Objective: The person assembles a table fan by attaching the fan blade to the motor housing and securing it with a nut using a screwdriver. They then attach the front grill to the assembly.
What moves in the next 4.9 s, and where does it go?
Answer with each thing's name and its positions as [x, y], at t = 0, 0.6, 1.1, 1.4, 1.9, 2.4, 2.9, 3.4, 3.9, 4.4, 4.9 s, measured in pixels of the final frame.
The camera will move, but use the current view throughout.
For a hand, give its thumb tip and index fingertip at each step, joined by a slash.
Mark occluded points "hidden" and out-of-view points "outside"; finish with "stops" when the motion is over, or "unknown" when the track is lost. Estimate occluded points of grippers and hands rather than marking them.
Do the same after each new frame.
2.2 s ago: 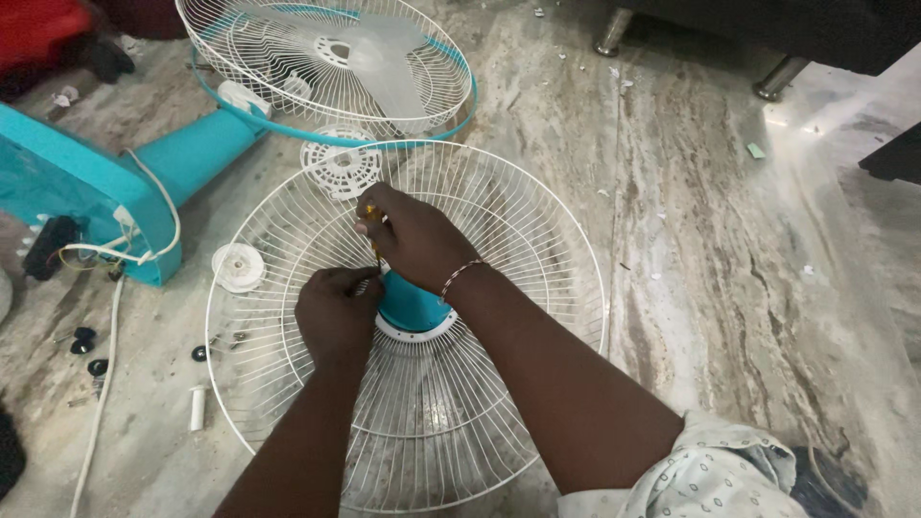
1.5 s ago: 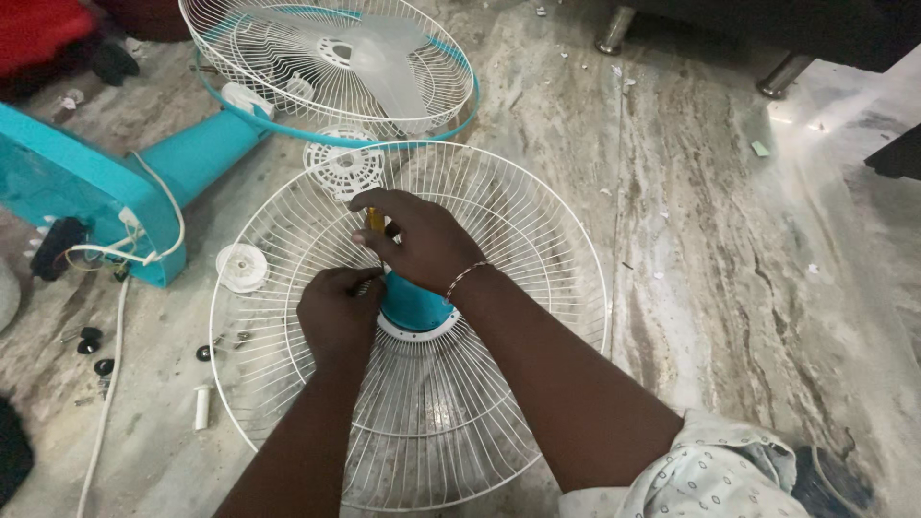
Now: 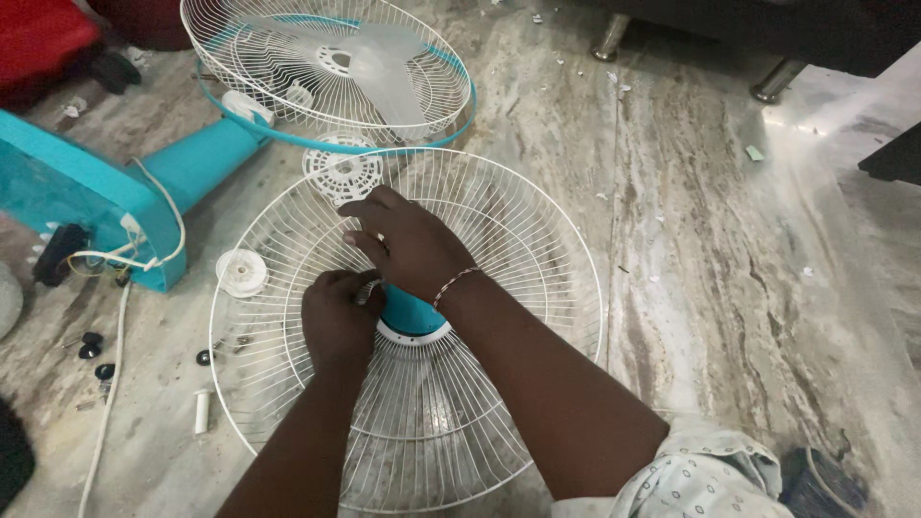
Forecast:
yellow screwdriver: [378, 242] [368, 259] [360, 255] [366, 243] [363, 249] [374, 243] [375, 243] [378, 244] [361, 246] [388, 247] [368, 251]
left hand: [381, 293]/[374, 274] [427, 336]/[417, 310] [450, 347]/[442, 322] [447, 348]/[436, 325] [447, 349]/[437, 325] [383, 292]/[375, 274] [381, 297]/[370, 280] [385, 298]/[375, 278] [375, 298]/[367, 288] [384, 300]/[373, 282] [375, 297]/[366, 289]
right hand: [354, 238]/[340, 215] [349, 237]/[334, 220] [340, 262]/[326, 234] [345, 261]/[354, 230] [339, 260]/[358, 239] [365, 247]/[373, 234] [356, 247]/[371, 233] [364, 251]/[378, 234] [349, 257]/[358, 234] [377, 263]/[390, 258] [351, 258]/[371, 242]

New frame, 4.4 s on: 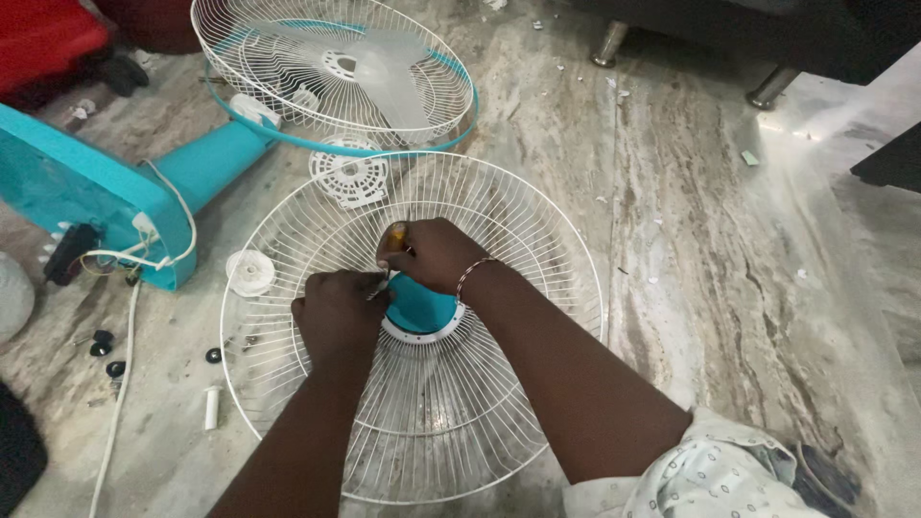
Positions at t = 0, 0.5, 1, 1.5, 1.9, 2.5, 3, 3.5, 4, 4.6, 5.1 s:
yellow screwdriver: [394, 248] [374, 251] [373, 240] [369, 244] [365, 247] hidden hidden hidden hidden hidden hidden
left hand: [389, 299]/[379, 281] [380, 297]/[372, 289] [370, 283]/[372, 278] [372, 285]/[378, 284] [372, 283]/[377, 284] [361, 305]/[362, 275] [295, 336]/[223, 342] [270, 378]/[277, 384] [292, 386]/[263, 370] [298, 433]/[278, 408] [298, 452]/[282, 426]
right hand: [383, 263]/[396, 259] [358, 258]/[377, 243] [350, 255]/[383, 248] [364, 249]/[337, 235] [364, 247]/[358, 243] [395, 217]/[377, 190] [501, 291]/[470, 289] [446, 322]/[435, 317] [438, 328]/[421, 309] stops

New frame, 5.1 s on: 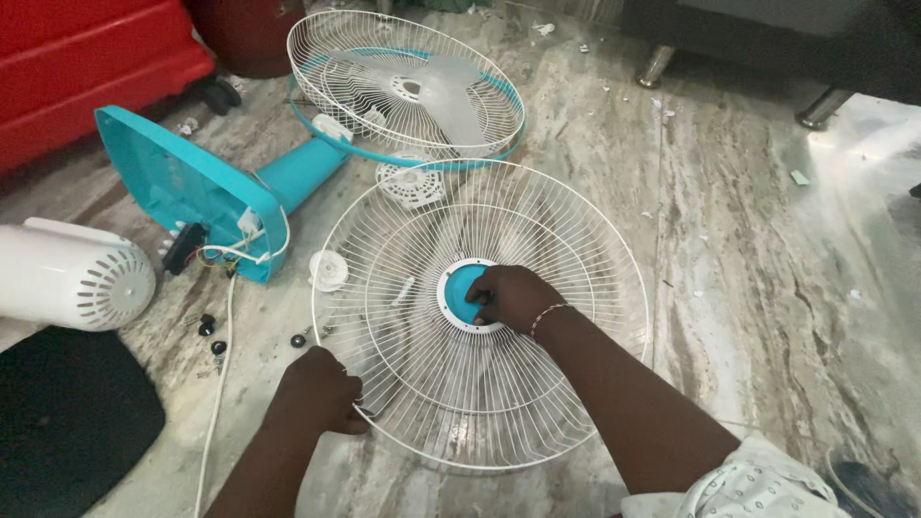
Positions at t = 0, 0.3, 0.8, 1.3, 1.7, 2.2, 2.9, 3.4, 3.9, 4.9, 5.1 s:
left hand: [358, 427]/[344, 403] [350, 404]/[339, 377] [455, 321]/[455, 311] [463, 317]/[453, 309] [458, 316]/[440, 306] [465, 323]/[431, 287] [465, 324]/[434, 289] [461, 320]/[438, 294] [473, 327]/[441, 295] [464, 319]/[442, 298] [463, 316]/[444, 300]
right hand: [481, 320]/[474, 300] [483, 319]/[474, 302] [483, 303]/[471, 296] [483, 300]/[472, 298] [488, 294]/[477, 288] [485, 293]/[482, 288] [486, 293]/[484, 292] [496, 320]/[485, 319] [475, 325]/[492, 311] [489, 307]/[483, 297] [486, 284]/[485, 255]

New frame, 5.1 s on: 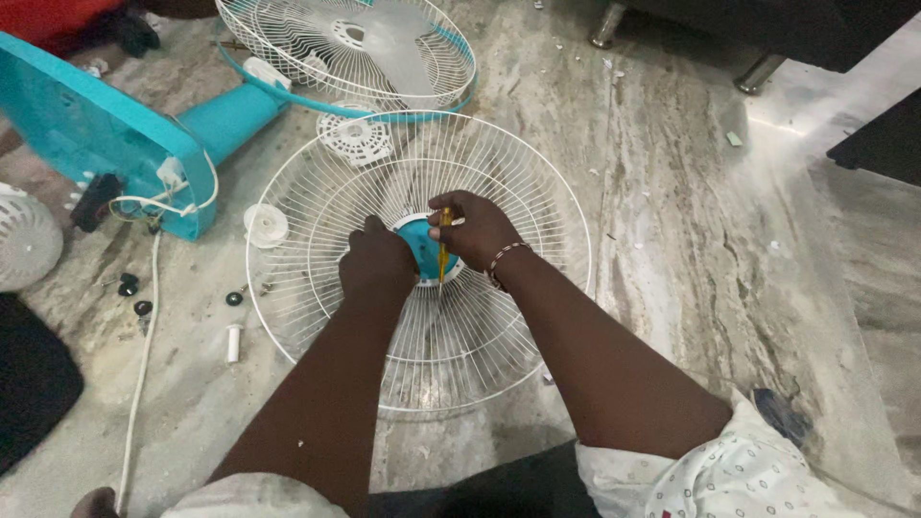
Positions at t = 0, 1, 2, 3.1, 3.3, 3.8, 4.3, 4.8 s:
yellow screwdriver: [443, 245] [427, 242] [420, 261] hidden hidden [414, 256] [413, 259] hidden
left hand: [409, 271]/[390, 255] [420, 273]/[387, 247] [421, 270]/[391, 248] [415, 273]/[384, 246] [411, 262]/[395, 249] [415, 264]/[386, 246] [413, 263]/[388, 255] [410, 280]/[403, 271]
right hand: [433, 237]/[432, 208] [412, 233]/[415, 212] [419, 254]/[403, 232] [409, 248]/[417, 233] [412, 253]/[407, 243] [410, 246]/[424, 233] [409, 249]/[430, 241] [411, 262]/[417, 254]

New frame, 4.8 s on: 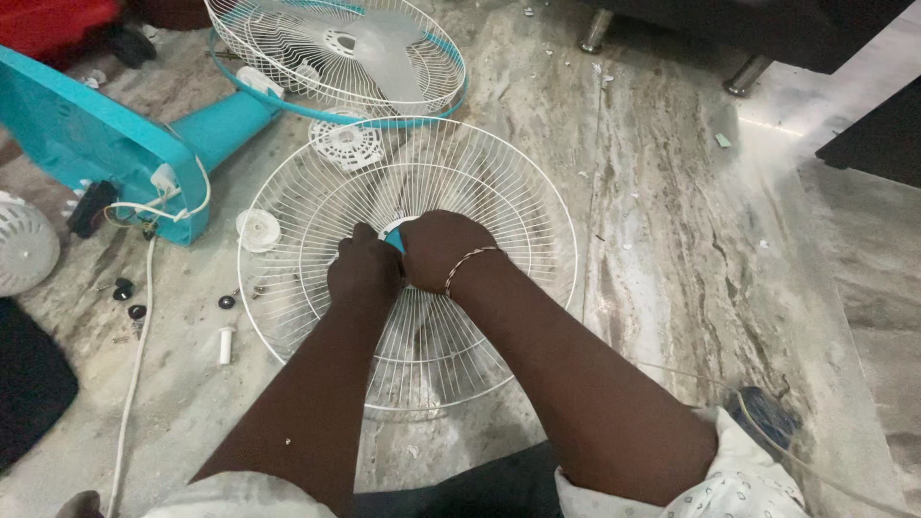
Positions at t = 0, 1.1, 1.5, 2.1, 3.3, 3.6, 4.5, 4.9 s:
yellow screwdriver: hidden hidden hidden hidden hidden hidden [419, 273] [420, 253]
right hand: [406, 265]/[412, 257] [414, 260]/[424, 247] [412, 257]/[426, 244] [412, 270]/[422, 255] [415, 257]/[427, 241] [419, 260]/[429, 244] [427, 248]/[432, 237] [413, 255]/[426, 246]

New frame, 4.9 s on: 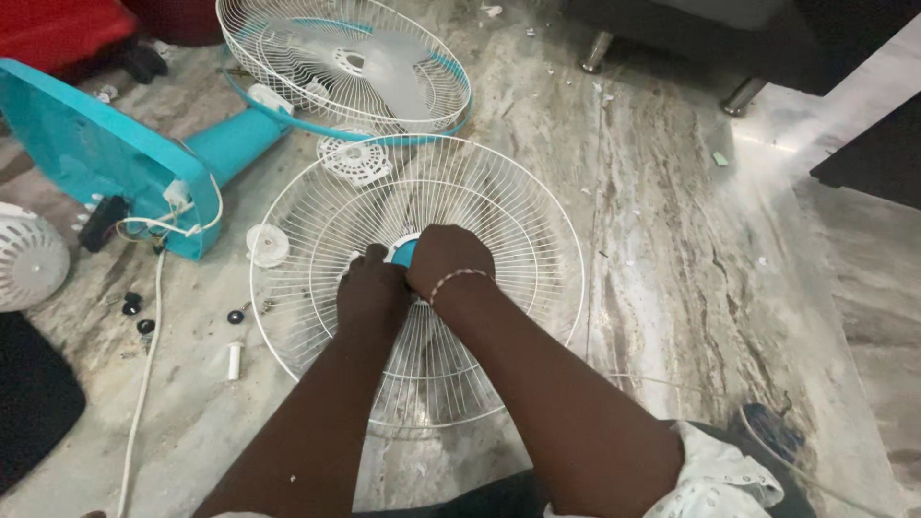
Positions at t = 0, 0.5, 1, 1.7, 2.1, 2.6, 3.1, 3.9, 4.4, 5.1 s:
yellow screwdriver: [427, 262] [429, 235] [440, 246] [435, 230] [416, 228] [455, 201] [427, 197] [427, 194] [434, 194] [434, 191]
left hand: [414, 286]/[408, 279] [338, 252]/[349, 246] [259, 237]/[242, 231] [260, 252]/[243, 232] [251, 251]/[236, 237] [367, 257]/[368, 239] [425, 283]/[410, 227] [425, 280]/[409, 227] [426, 278]/[413, 224] [426, 282]/[412, 219]
right hand: [420, 264]/[432, 255] [434, 234]/[437, 219] [450, 260]/[438, 251] [443, 251]/[434, 246] [423, 253]/[415, 246] [446, 223]/[442, 219] [430, 218]/[425, 217] [423, 229]/[429, 222] [424, 227]/[444, 221] [424, 228]/[433, 224]

